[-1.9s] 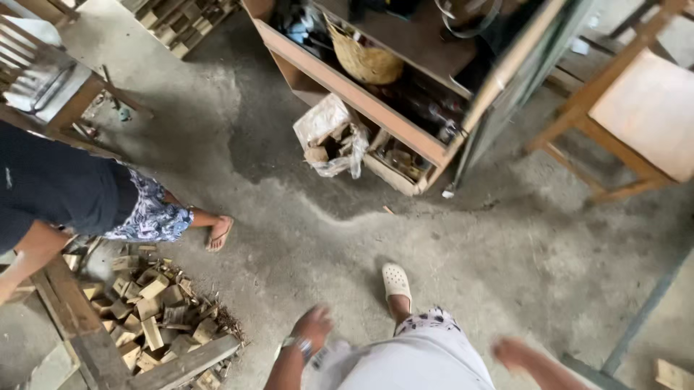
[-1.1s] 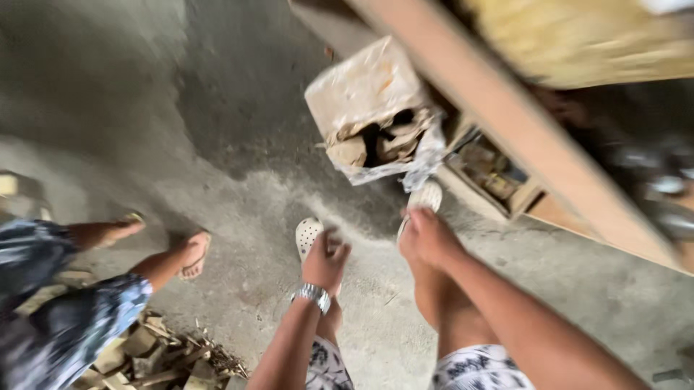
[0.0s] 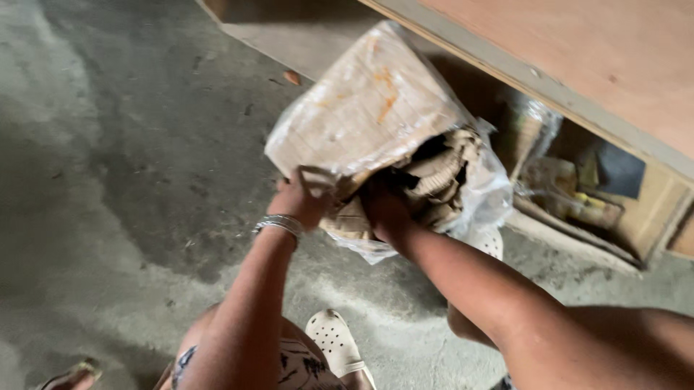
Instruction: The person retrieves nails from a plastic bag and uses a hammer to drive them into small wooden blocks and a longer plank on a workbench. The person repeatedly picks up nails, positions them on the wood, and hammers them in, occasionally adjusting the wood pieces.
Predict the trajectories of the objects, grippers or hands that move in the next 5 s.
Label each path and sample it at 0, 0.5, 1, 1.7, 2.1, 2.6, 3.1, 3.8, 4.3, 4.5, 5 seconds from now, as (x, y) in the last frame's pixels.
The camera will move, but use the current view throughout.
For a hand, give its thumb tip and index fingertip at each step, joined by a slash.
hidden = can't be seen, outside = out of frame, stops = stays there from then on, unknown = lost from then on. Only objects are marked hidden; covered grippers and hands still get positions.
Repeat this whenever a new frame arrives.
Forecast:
plastic-wrapped cardboard box: (385, 141) (381, 154) (382, 155) (387, 142) (395, 120) (412, 113) (412, 113) hidden hidden hidden hidden
handful of nails: hidden hidden hidden hidden (427, 134) (535, 145) hidden hidden hidden hidden hidden
left hand: (341, 191)/(312, 167) (334, 207)/(307, 191) (335, 208)/(304, 189) (345, 186)/(343, 196) (354, 159)/(337, 152) (399, 124)/(375, 125) outside unknown
right hand: (356, 202)/(351, 182) (355, 216)/(354, 198) (351, 220)/(355, 203) (369, 185)/(382, 180) (404, 124)/(409, 115) (514, 86)/(500, 104) unknown

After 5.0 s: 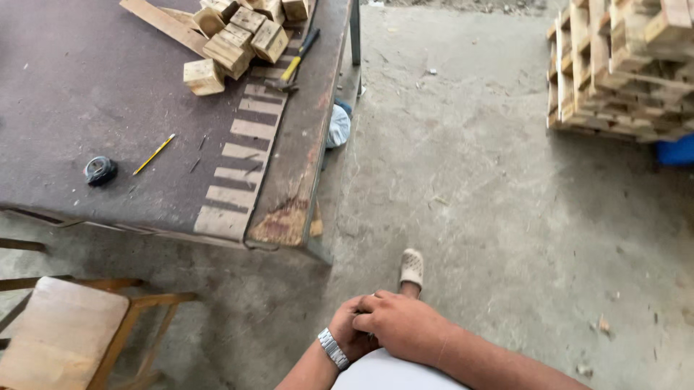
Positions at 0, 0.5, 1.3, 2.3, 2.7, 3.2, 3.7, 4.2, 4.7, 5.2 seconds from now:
handful of nails: hidden (336, 204) hidden (222, 192) stops
small wooden block: (203, 77) (203, 77) (203, 77) (222, 98) (230, 106) (305, 110) (309, 118) (309, 117) (299, 117) (305, 127)
small wooden block: (269, 40) (269, 40) (269, 40) (269, 40) (269, 40) (272, 54) (312, 99) (310, 101) (311, 97) (308, 106)
left hand: (370, 298)/(388, 304) (329, 200)/(341, 198) (230, 145)/(217, 142) (237, 94)/(192, 77) (251, 110)/(200, 105) (328, 120)/(284, 111) (332, 126)/(293, 115) (331, 123)/(293, 115) (326, 124)/(280, 123) (331, 130)/(288, 128)
right hand: (378, 338)/(363, 334) (372, 184)/(363, 183) (462, 162)/(458, 165) (441, 56)/(440, 58) (329, 34)/(318, 33) (289, 62)/(272, 40) (332, 104)/(296, 98) (332, 101)/(296, 99) (332, 93)/(297, 91) (329, 104)/(290, 99)

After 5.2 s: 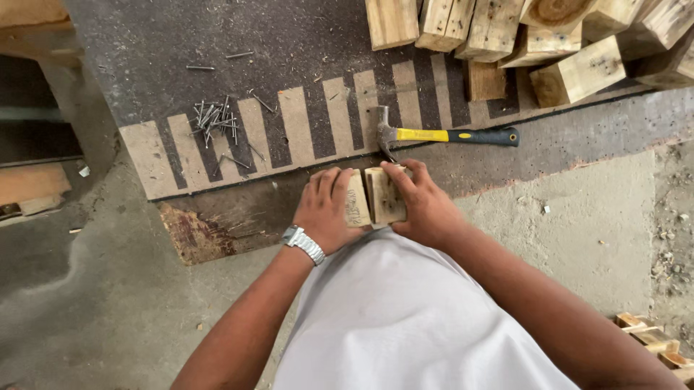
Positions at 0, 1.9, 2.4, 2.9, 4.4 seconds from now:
small wooden block: (355, 199) (364, 208) stops
small wooden block: (445, 22) (445, 22) (439, 18) (447, 48) (461, 184)
left hand: (367, 230)/(347, 168) (374, 232)/(365, 170) stops
right hand: (397, 227)/(386, 164) (486, 50)/(493, 9) (443, 57)/outside (452, 95)/(479, 15) (470, 227)/(476, 150)

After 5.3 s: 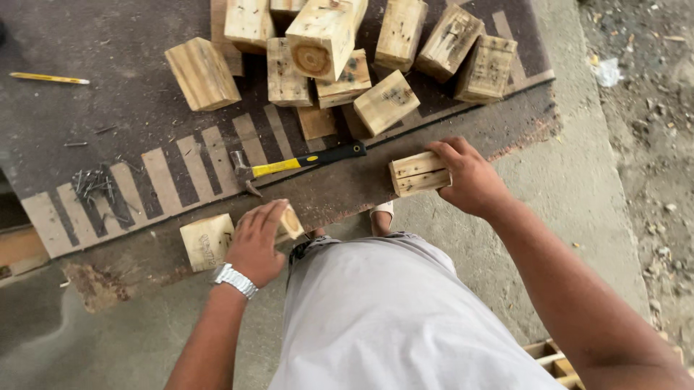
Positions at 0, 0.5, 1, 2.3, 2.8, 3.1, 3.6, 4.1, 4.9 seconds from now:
yellow and black claw hammer: (297, 163) (297, 163) (295, 162) (437, 272) (525, 295) (564, 310) (532, 303) (526, 282) (477, 336)
long wooden plank: (230, 52) (230, 52) (230, 52) (230, 52) outside (218, 29) (208, 92) (208, 92) (325, 185)
small wooden block: (207, 241) (207, 241) (214, 234) hidden (212, 265) stops
small wooden block: (288, 73) (288, 73) (288, 73) (288, 73) (234, 60) (232, 70) (228, 86) stops
small wooden block: (248, 22) (248, 22) (248, 22) (248, 22) (219, 6) outside outside stops
small wooden block: (320, 41) (320, 41) (320, 41) (320, 41) (311, 40) (312, 50) (282, 52) stops
left hand: (279, 251)/(282, 195) (309, 240)/(285, 190) (231, 255)/(193, 216) (344, 121)/(293, 100) (282, 125)/(244, 110) (186, 129)/(212, 97) (411, 319)/(416, 265) (345, 251)/(354, 225) (208, 258)/(199, 214)
right hand: (446, 188)/(430, 144) (431, 200)/(414, 142) (348, 182)/(334, 159) (414, 301)/(417, 289) (502, 350)/(490, 329) (555, 365)/(537, 350) (537, 355)/(512, 340) (509, 321)/(495, 303) (471, 348)/(470, 350)

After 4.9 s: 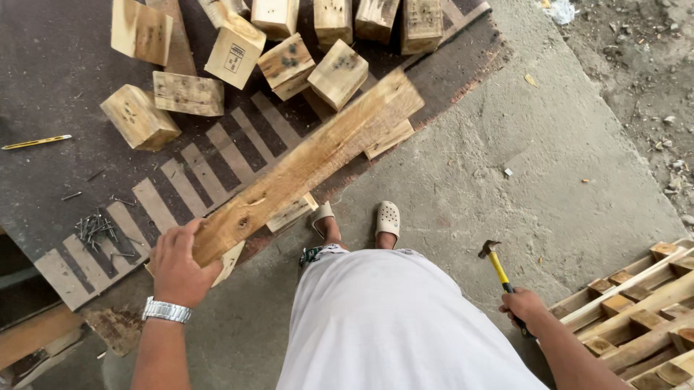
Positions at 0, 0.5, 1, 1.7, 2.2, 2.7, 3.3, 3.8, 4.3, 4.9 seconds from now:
handful of nails: (94, 227) (94, 227) (94, 227) (94, 227) (94, 227) (94, 227) (94, 227) (94, 227) (110, 219) (74, 211)
yellow and black claw hammer: (504, 282) (491, 251) (499, 305) (489, 288) (492, 302) (489, 295) (494, 304) (491, 264) (469, 265) (445, 261)
long wooden plank: (307, 165) (305, 179) (278, 191) (273, 188) (274, 190) (277, 189) (272, 199) (315, 180) stops
left hand: (216, 260)/(197, 220) (281, 220)/(241, 167) (389, 150)/(370, 99) (376, 157)/(365, 104) (383, 156)/(365, 106) (384, 155)/(367, 102) (389, 158)/(370, 100) (161, 177)/(157, 165) (109, 219)/(98, 216) (53, 201)/(59, 204)
right hand: (501, 296)/(501, 298) (492, 271)/(492, 270) (497, 321)/(497, 324) (487, 305)/(488, 308) (490, 316)/(491, 319) (489, 311)/(489, 313) (490, 316)/(491, 320) (469, 273)/(471, 272) (444, 276)/(447, 275) (430, 277)/(433, 277)

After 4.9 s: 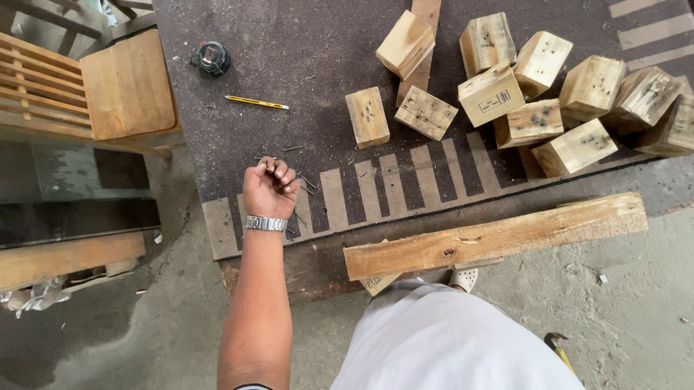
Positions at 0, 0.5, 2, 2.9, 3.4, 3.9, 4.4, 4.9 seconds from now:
handful of nails: (278, 179) (281, 174) (286, 203) stops
yellow and black claw hammer: (563, 355) (564, 368) (665, 326) outside (687, 291) (684, 323) (665, 293) (663, 272)
long wooden plank: (497, 236) (497, 236) (476, 239) (474, 239) (471, 236) (461, 235) (454, 230) (451, 233)
left hand: (264, 163)/(269, 168) (268, 151)/(275, 162) (648, 227)/(650, 222) (638, 228)/(639, 222) (628, 226)/(636, 221) (603, 239)/(596, 198) (578, 241)/(578, 193) (575, 243)/(576, 196)
right hand: (541, 366)/(541, 366) (536, 361)/(536, 362) (662, 369)/(661, 370) outside outside (687, 350)/(684, 356) (671, 321)/(665, 334) (667, 294)/(660, 307)

